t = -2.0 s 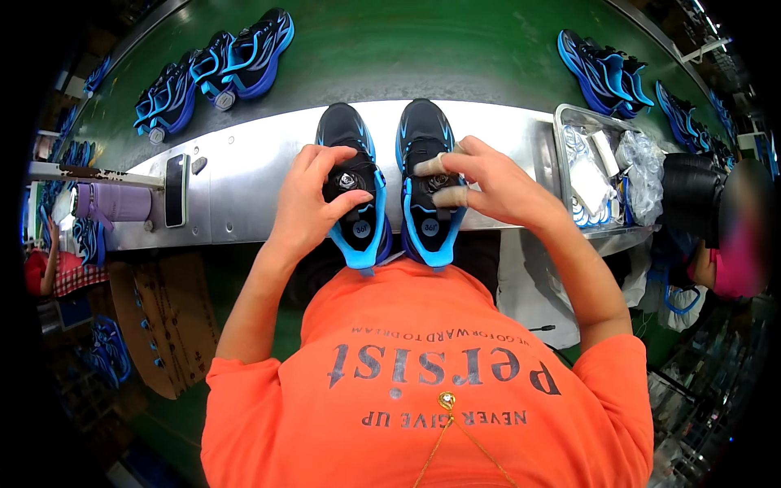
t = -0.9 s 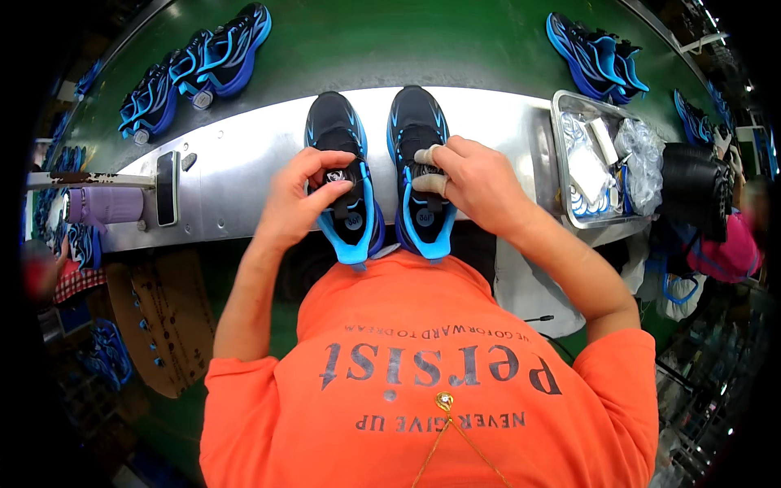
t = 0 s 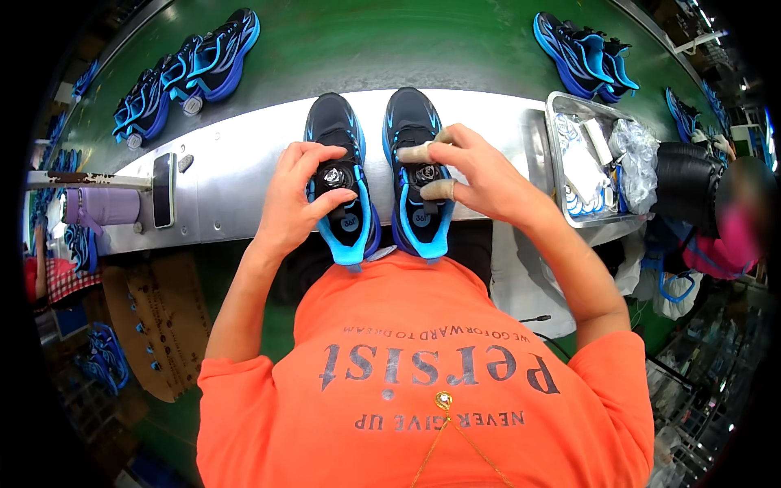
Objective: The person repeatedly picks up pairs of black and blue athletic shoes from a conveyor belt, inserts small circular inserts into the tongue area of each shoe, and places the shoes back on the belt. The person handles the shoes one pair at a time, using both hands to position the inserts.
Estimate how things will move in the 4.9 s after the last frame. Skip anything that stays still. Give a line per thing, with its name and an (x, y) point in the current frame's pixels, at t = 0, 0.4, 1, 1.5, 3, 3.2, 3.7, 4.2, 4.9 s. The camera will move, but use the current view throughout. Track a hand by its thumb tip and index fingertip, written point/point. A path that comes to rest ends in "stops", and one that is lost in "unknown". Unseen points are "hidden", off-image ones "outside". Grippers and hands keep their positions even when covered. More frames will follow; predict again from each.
black and blue athletic shoe: (339, 177) (339, 180) (338, 179) (337, 180) (325, 169) (326, 175) (328, 168) (317, 103) (264, 39)
black and blue athletic shoe: (419, 172) (415, 173) (413, 174) (403, 173) (403, 173) (403, 173) (409, 170) (390, 116) (320, 31)
black and blue athletic shoe: (570, 56) (570, 56) (570, 56) (570, 56) (570, 56) (570, 56) (570, 56) (570, 56) (535, 42)
black and blue athletic shoe: (613, 66) (613, 66) (613, 66) (613, 66) (613, 66) (613, 66) (613, 66) (613, 66) (586, 49)
left hand: (338, 186)/(342, 156) (336, 193)/(346, 166) (339, 190)/(341, 159) (343, 188)/(331, 159) (328, 218)/(344, 210) (326, 225)/(343, 213) (415, 262)/(407, 230) (384, 159)/(367, 133) (354, 200)/(355, 198)
right hand: (426, 190)/(413, 163) (415, 196)/(418, 165) (408, 194)/(413, 164) (453, 170)/(444, 155) (318, 193)/(311, 176) (336, 170)/(327, 150) (417, 195)/(407, 157) (484, 151)/(478, 131) (551, 83)/(560, 61)

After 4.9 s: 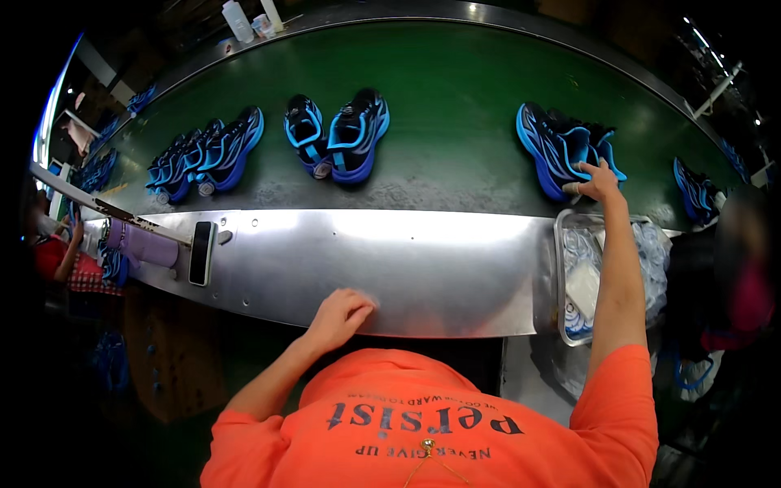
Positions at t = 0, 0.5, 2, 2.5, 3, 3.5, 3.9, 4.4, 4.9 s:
black and blue athletic shoe: (549, 151) (399, 234) (370, 299) (378, 305) (382, 303) (381, 300) (381, 297) stops
black and blue athletic shoe: (598, 154) (463, 241) (435, 309) (442, 314) (443, 309) (440, 308) (439, 300) stops
left hand: (367, 307)/(370, 305) (391, 268)/(364, 226) (401, 312)/(394, 289) (392, 294)/(393, 291) (394, 292)/(392, 274) (380, 298)/(387, 277) (386, 291)/(388, 269) stops
right hand: (566, 190)/(576, 164) (425, 275)/(441, 257) (440, 331)/(433, 303) (446, 321)/(436, 306) (452, 309)/(447, 290) (450, 319)/(440, 296) (449, 315)/(440, 289) (448, 314)/(438, 287) (457, 305)/(445, 281)

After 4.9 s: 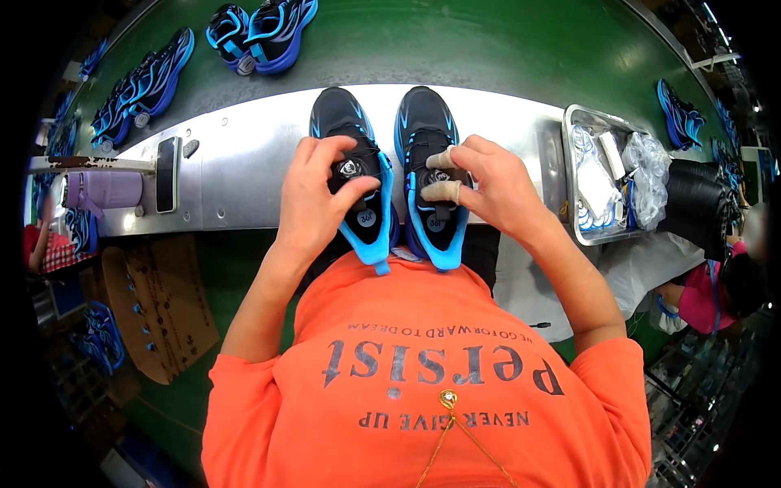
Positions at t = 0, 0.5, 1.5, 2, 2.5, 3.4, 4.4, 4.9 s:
left hand: (359, 178)/(354, 152) (354, 182)/(354, 149) (356, 176)/(347, 148) (351, 176)/(345, 150) (355, 179)/(354, 148) (362, 184)/(359, 146) (360, 237)/(371, 227) (431, 215)/(431, 203)
right hand: (445, 193)/(430, 163) (437, 203)/(425, 173) (437, 196)/(424, 168) (430, 197)/(428, 166) (434, 183)/(423, 162) (444, 169)/(429, 153) (430, 109)/(423, 88) (436, 163)/(419, 147)

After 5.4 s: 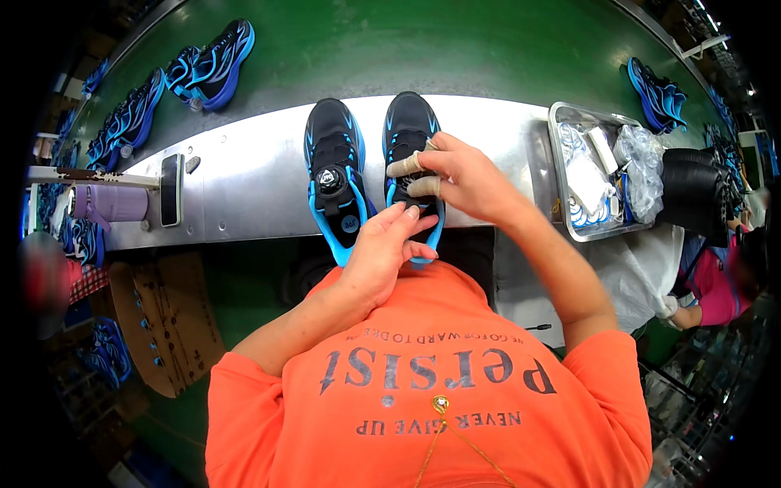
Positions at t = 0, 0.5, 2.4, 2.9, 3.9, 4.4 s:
black and blue athletic shoe: (337, 178) (335, 175) (260, 47) stops
black and blue athletic shoe: (414, 173) (307, 31) stops
left hand: (415, 208)/(426, 205) (394, 259)/(406, 225) (564, 253)/(592, 290) (424, 202)/(443, 107) (497, 205)/(513, 176) (496, 218)/(511, 192)
right hand: (414, 191)/(401, 169) (443, 172)/(430, 137) unknown

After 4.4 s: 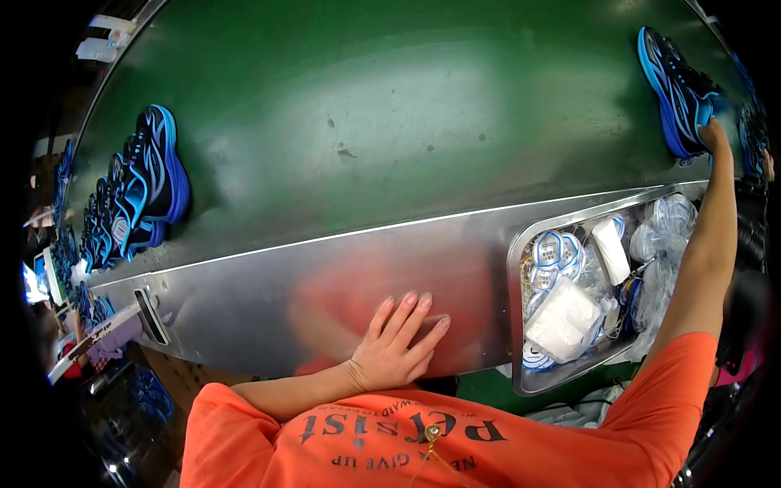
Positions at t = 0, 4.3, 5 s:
black and blue athletic shoe: (671, 95) (218, 453) (218, 453)
black and blue athletic shoe: (703, 98) (253, 464) (253, 464)
left hand: (425, 351)/(444, 321) (222, 334)/(216, 308) (212, 358)/(205, 336)
right hand: (697, 119)/(704, 111) outside (250, 435)/(208, 446)

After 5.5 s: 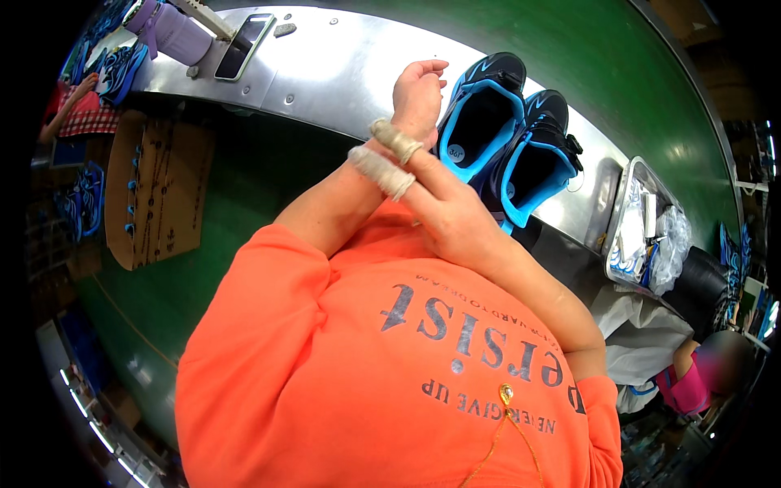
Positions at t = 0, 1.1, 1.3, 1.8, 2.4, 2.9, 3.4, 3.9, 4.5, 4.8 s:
left hand: (435, 81)/(446, 62) (425, 57)/(447, 41) (458, 98)/(482, 60) (474, 111)/(507, 93) (463, 151)/(501, 124) (483, 132)/(496, 122) (479, 129)/(499, 108) (480, 128)/(502, 109) (520, 197)/(516, 197) (531, 182)/(535, 192)
right hand: (396, 196)/(357, 161) (500, 173)/(483, 140) (556, 173)/(574, 119) (545, 159)/(556, 129) (511, 189)/(517, 151) (536, 178)/(534, 155) (538, 180)/(542, 147) stops

